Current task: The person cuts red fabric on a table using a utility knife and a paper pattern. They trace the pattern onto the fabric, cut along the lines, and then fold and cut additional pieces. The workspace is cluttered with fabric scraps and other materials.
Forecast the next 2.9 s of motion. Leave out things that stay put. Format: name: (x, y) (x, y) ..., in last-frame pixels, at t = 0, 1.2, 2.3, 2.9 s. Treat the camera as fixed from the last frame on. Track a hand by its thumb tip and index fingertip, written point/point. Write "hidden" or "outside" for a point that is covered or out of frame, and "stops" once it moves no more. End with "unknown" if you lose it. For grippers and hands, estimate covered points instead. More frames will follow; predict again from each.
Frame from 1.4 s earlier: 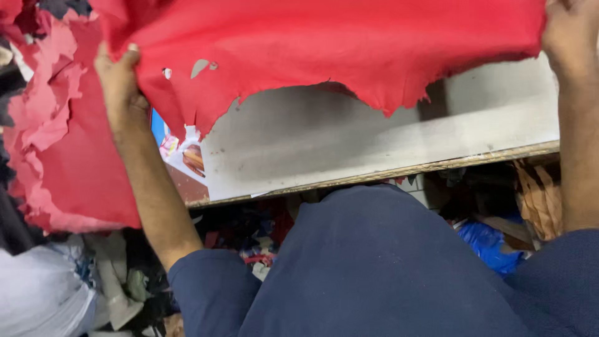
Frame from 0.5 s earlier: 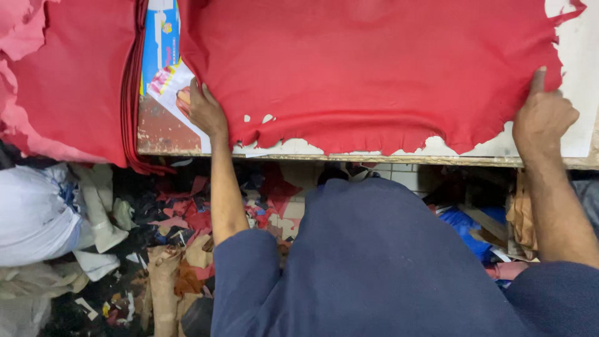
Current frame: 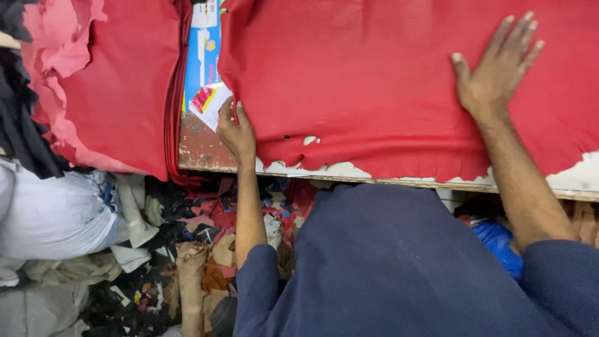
large red leather hide with small holes: (412, 84) (412, 85) (420, 58) (432, 103)
left hand: (239, 104)/(230, 97) (245, 42)/(222, 35) (219, 45)/(199, 49) (215, 126)/(215, 125)
right hand: (447, 59)/(506, 22) (590, 126)/outside outside outside

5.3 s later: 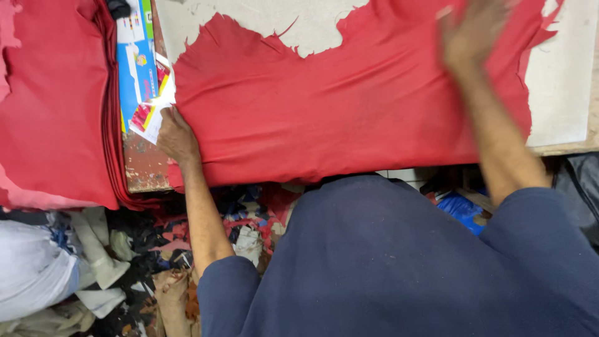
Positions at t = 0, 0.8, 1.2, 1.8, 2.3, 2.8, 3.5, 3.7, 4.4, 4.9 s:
large red leather hide with small holes: (351, 117) (351, 118) (353, 108) (353, 157) (350, 176) (323, 148) (207, 157) (107, 64) hidden hidden
red leather hide with ragged edges: (54, 103) (54, 103) (54, 103) (54, 103) (54, 103) (54, 103) (54, 103) (54, 103) (48, 106) (140, 245)
left hand: (173, 107)/(170, 110) (184, 152)/(165, 182) (249, 174)/(247, 167) (238, 239)/(245, 235) (226, 248)/(233, 233) (280, 203)/(284, 191) (243, 205)/(239, 189) (154, 181)/(143, 170) (109, 177)/(105, 172) (44, 318)/outside
right hand: (417, 30)/(455, 2) (503, 99)/(544, 78) (465, 143)/(482, 138) (490, 215)/(481, 197) (502, 214)/(497, 198) (391, 222)/(387, 215) (258, 112)/(241, 92) (121, 38)/(84, 10) (138, 110)/(101, 98) (288, 168)/(253, 178)

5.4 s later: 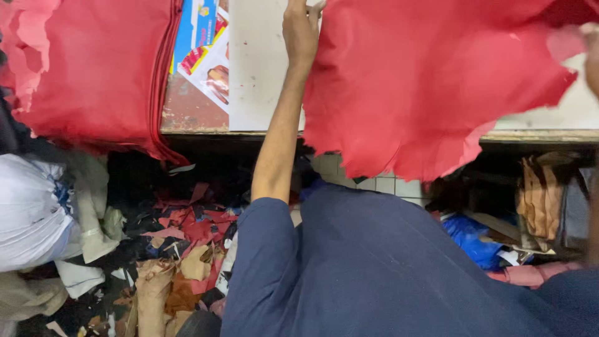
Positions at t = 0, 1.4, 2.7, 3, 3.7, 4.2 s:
red leather hide with ragged edges: (431, 80) (438, 90) (443, 1) outside (360, 72) (364, 71)
left hand: (323, 5)/(311, 5) (385, 180)/(390, 173) unknown

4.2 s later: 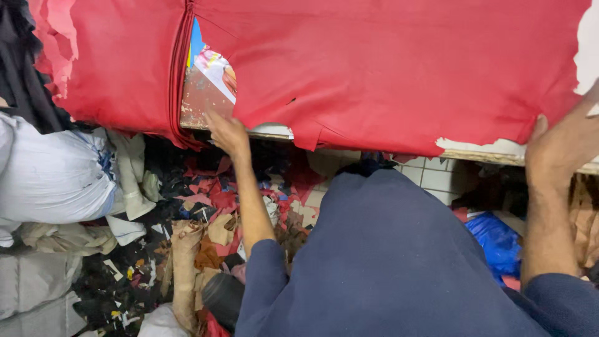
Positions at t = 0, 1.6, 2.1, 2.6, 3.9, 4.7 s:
red leather hide with ragged edges: (393, 70) (393, 20) (413, 31) (478, 6) (415, 16) (415, 16)
pinkish-red rectangular pattern piece: hidden hidden hidden hidden outside (473, 79)
right hand: (533, 124)/(593, 95) (547, 85)/(589, 73) (575, 85)/(581, 84) outside outside (511, 85)/(509, 62)

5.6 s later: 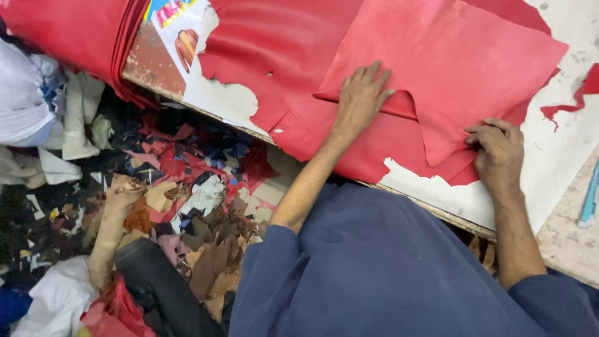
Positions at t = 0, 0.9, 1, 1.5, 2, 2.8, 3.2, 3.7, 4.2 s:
pinkish-red rectangular pattern piece: (440, 75) (428, 83) (422, 84) (409, 91) (403, 95) (377, 87) (379, 88) (398, 90) (400, 89)
left hand: (390, 93)/(386, 72) (388, 105)/(392, 56) (379, 110)/(377, 61) (367, 124)/(349, 80) (358, 112)/(341, 72) (345, 102)/(335, 56) (383, 115)/(379, 62) (428, 133)/(434, 74) (435, 135)/(441, 76)
right hand: (486, 143)/(473, 138) (413, 131)/(449, 100) (411, 132)/(443, 100) (415, 132)/(437, 98) outside (516, 178)/(525, 177) (510, 178)/(521, 173) (505, 185)/(508, 176) (460, 179)/(467, 169)

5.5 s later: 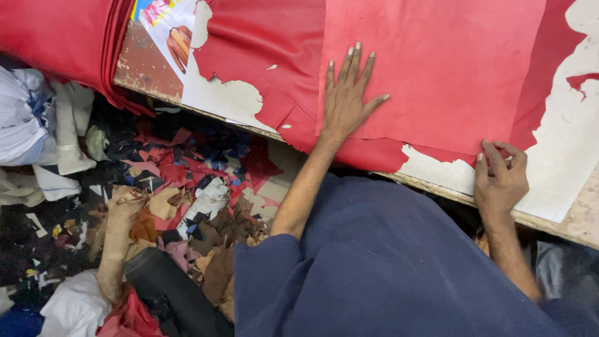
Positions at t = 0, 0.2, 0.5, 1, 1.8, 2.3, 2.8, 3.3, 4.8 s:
pinkish-red rectangular pattern piece: (426, 66) (424, 70) (421, 73) (421, 72) (422, 73) (423, 73) (367, 81) (340, 90) (487, 107)
left hand: (389, 97)/(371, 52) (391, 101)/(374, 57) (390, 104)/(376, 60) (388, 105)/(375, 60) (386, 104)/(374, 60) (405, 102)/(390, 53) (360, 107)/(345, 58) (321, 103)/(294, 64) (282, 52)/(265, 28)
right hand: (481, 158)/(484, 147) (479, 160)/(483, 148) (476, 160)/(482, 149) (480, 160)/(484, 152) (471, 161)/(477, 152) (473, 151)/(476, 139) (375, 142)/(389, 102) (359, 154)/(359, 122) (470, 159)/(503, 128)

